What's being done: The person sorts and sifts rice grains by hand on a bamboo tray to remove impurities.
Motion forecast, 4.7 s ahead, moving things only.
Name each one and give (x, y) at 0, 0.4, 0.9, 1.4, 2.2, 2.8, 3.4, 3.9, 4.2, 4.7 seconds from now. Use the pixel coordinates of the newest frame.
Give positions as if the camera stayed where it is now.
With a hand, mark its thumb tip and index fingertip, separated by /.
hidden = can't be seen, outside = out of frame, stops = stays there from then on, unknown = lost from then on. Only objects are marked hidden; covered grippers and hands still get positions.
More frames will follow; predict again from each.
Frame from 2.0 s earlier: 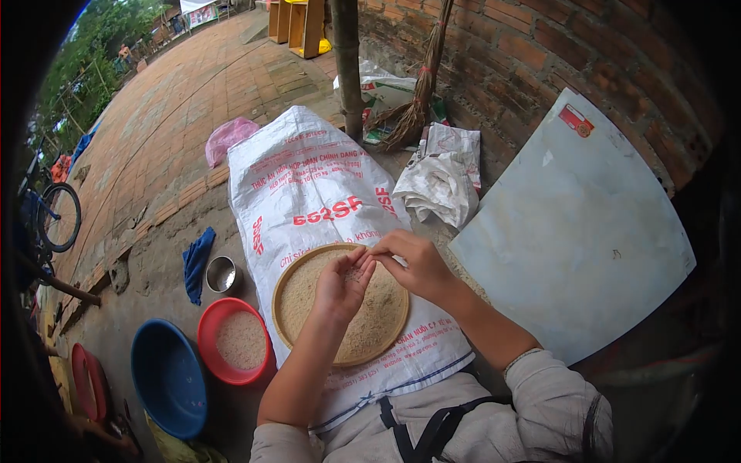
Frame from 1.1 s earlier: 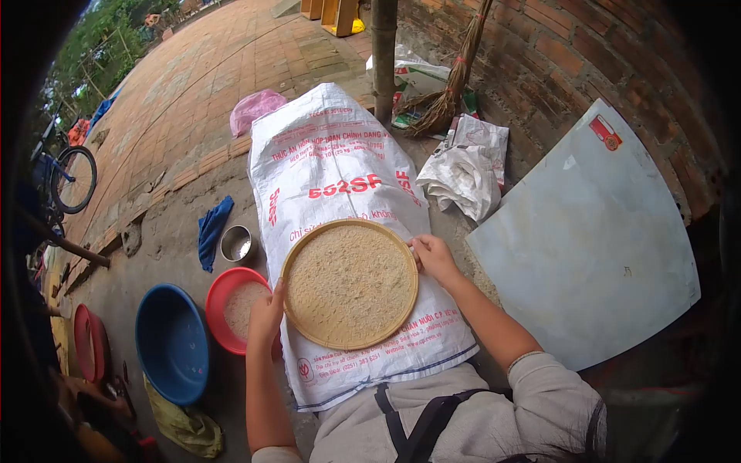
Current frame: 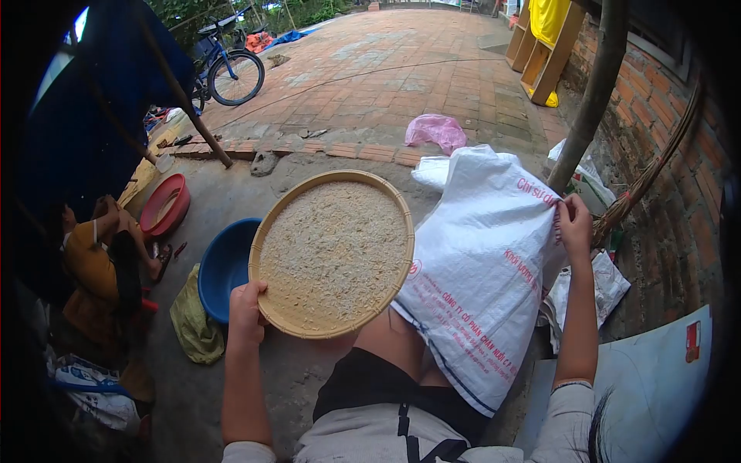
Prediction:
round bamboo tray of rice: (331, 253) (326, 238) (449, 173) (474, 239) (462, 264) (461, 262) (483, 159) (519, 157) (528, 173) (515, 174)
white woven sack with red print: (480, 266) (636, 223) (591, 270) stops
left hand: (259, 281)/(266, 290) (225, 252)/(235, 260) (374, 154)/(366, 168) (438, 231)/(425, 235) (396, 205)/(395, 215) (383, 211)/(384, 212) (427, 124)/(434, 130) (461, 128)/(466, 136) (480, 137)/(482, 136) (472, 153)/(475, 152)

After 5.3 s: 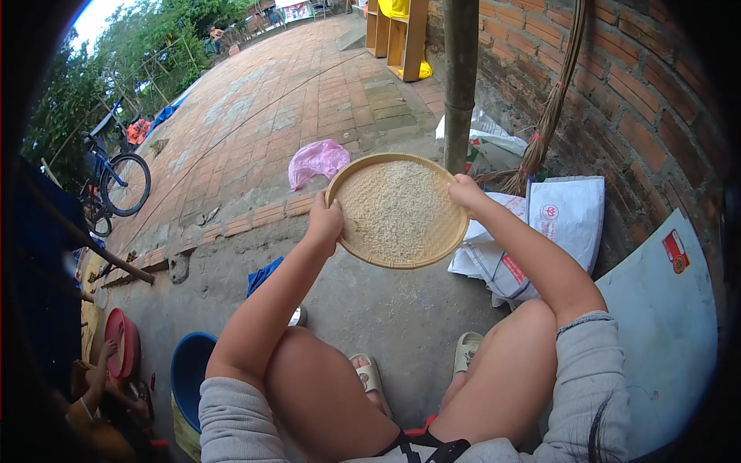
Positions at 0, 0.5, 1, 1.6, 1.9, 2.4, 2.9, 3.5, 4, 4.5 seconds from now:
round bamboo tray of rice: (397, 211) (311, 230) (313, 225) (353, 226) (344, 222) (360, 218) (357, 221) (353, 227) (388, 292) (389, 297)
left hand: (339, 199)/(335, 190) (248, 239)/(250, 233) (256, 232)/(261, 230) (294, 235)/(292, 234) (274, 227)/(281, 226) (290, 221)/(296, 219) (295, 222)/(301, 221) (301, 233)/(305, 234) (327, 243)/(323, 236) (336, 241)/(337, 239)
right hand: (441, 183)/(440, 185) (348, 198)/(354, 198) (346, 195)/(358, 193) (387, 186)/(386, 195) (383, 180)/(381, 189) (401, 182)/(399, 190) (401, 182)/(400, 187) (390, 185)/(396, 193) (425, 277)/(427, 283) (405, 297)/(409, 288)

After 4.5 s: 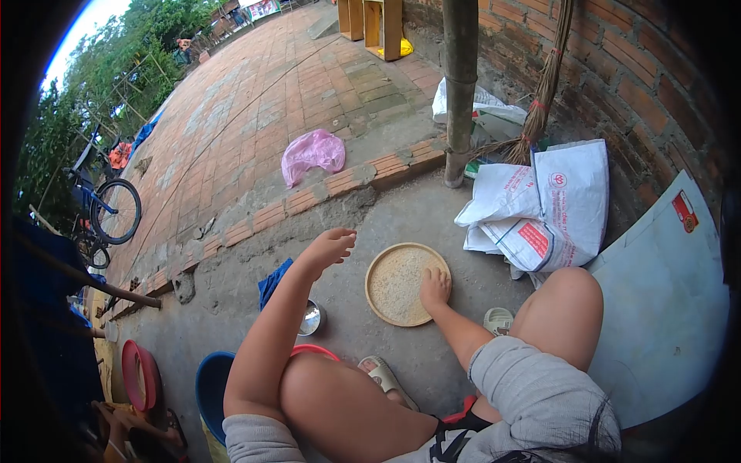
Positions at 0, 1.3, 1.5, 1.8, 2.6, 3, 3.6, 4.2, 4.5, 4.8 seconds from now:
round bamboo tray of rice: (408, 285) (408, 285) (408, 285) (408, 285) (408, 285) (408, 285) (408, 285) (408, 282) (406, 281) (401, 263)
left hand: (354, 237)/(353, 235) (375, 279)/(384, 273) (377, 283)/(387, 279) (378, 283)/(386, 278) (372, 281)/(380, 277) (368, 285)/(375, 279) (335, 298)/(340, 292) (349, 303)/(350, 305) (370, 272)/(370, 270) (331, 249)/(333, 245)
right hand: (426, 282)/(428, 273) (399, 274)/(399, 269) (412, 286)/(412, 280) (387, 277)/(385, 273) (386, 269)/(386, 261) (377, 275)/(375, 272) (375, 268)/(372, 266) (440, 285)/(449, 279) (444, 281)/(446, 280) (449, 263)/(451, 262)

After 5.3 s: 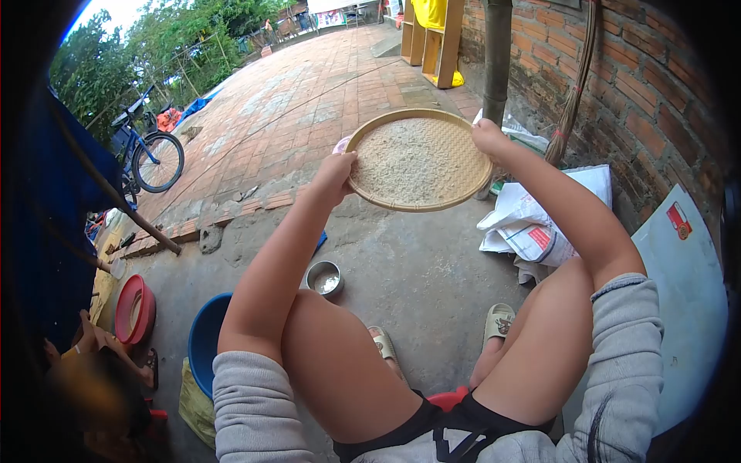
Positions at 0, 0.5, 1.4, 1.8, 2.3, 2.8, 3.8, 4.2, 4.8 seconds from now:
round bamboo tray of rice: (419, 160) (421, 193) (436, 198) (425, 202) (397, 195) (248, 246) (315, 358) (326, 366) (360, 248)
left hand: (354, 153)/(360, 156) (369, 180)/(374, 180) (392, 178)/(384, 177) (387, 186)/(380, 184) (343, 182)/(342, 181) (164, 263)/(178, 245) (193, 393)/(205, 354) (198, 396)/(217, 351) (237, 285)/(250, 270)
right hand: (470, 127)/(470, 132) (468, 162)/(465, 172) (473, 177)/(472, 183) (454, 188)/(469, 177) (421, 174)/(440, 158) (306, 165)/(298, 182) (391, 247)/(375, 257) (420, 260)/(400, 266) (432, 166)/(423, 180)

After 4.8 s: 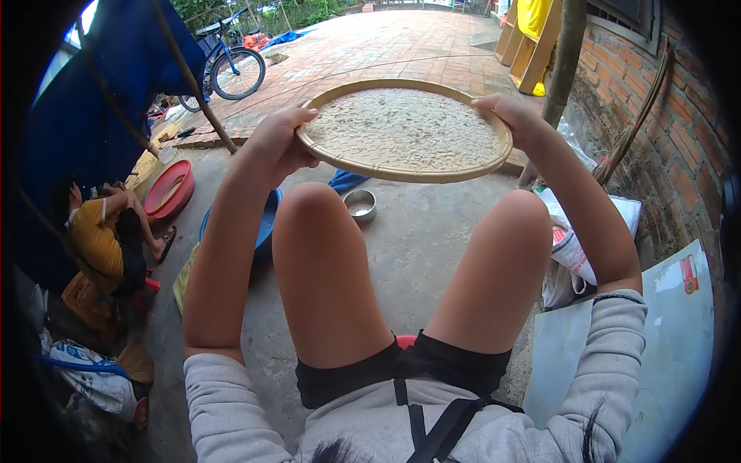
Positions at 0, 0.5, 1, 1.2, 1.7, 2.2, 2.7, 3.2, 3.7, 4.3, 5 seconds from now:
round bamboo tray of rice: (403, 130) (437, 119) (428, 230) stops
left hand: (311, 113)/(322, 114) (391, 98)/(389, 92) (397, 219)/(393, 213) (403, 212)/(397, 205) (427, 208)/(428, 207) (385, 223)/(385, 223) (390, 226)/(395, 226) (395, 219)/(402, 220) stops
right hand: (473, 101)/(464, 112) (486, 116)/(489, 113) (464, 219)/(464, 215) (456, 218)/(457, 217) (431, 210)/(426, 213) (382, 176)/(377, 185) (424, 231)/(424, 225) (418, 214)/(418, 208) (403, 210)/(404, 210) (403, 209)/(403, 209) (410, 212)/(408, 210)

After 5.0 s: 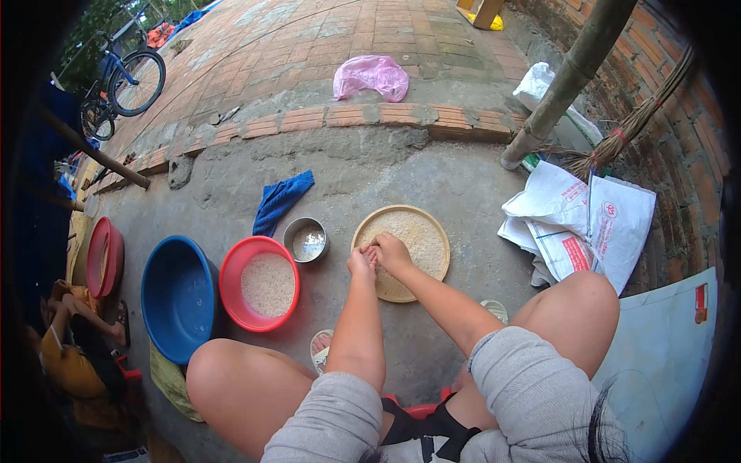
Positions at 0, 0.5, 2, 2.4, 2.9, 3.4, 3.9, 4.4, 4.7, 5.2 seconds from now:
left hand: (357, 248)/(367, 244) (356, 250)/(365, 245) (295, 228)/(304, 228) (292, 276)/(302, 269) (305, 272)/(323, 266) (352, 256)/(364, 255) (371, 251)/(381, 248) stops
right hand: (377, 248)/(375, 246) (399, 268)/(399, 262) (337, 227)/(327, 228) (320, 208)/(317, 219) (363, 251)/(367, 248) (380, 278)/(379, 272) (402, 246)/(404, 238) (388, 259)/(386, 255) (419, 256)/(419, 245) (396, 249)/(398, 238)

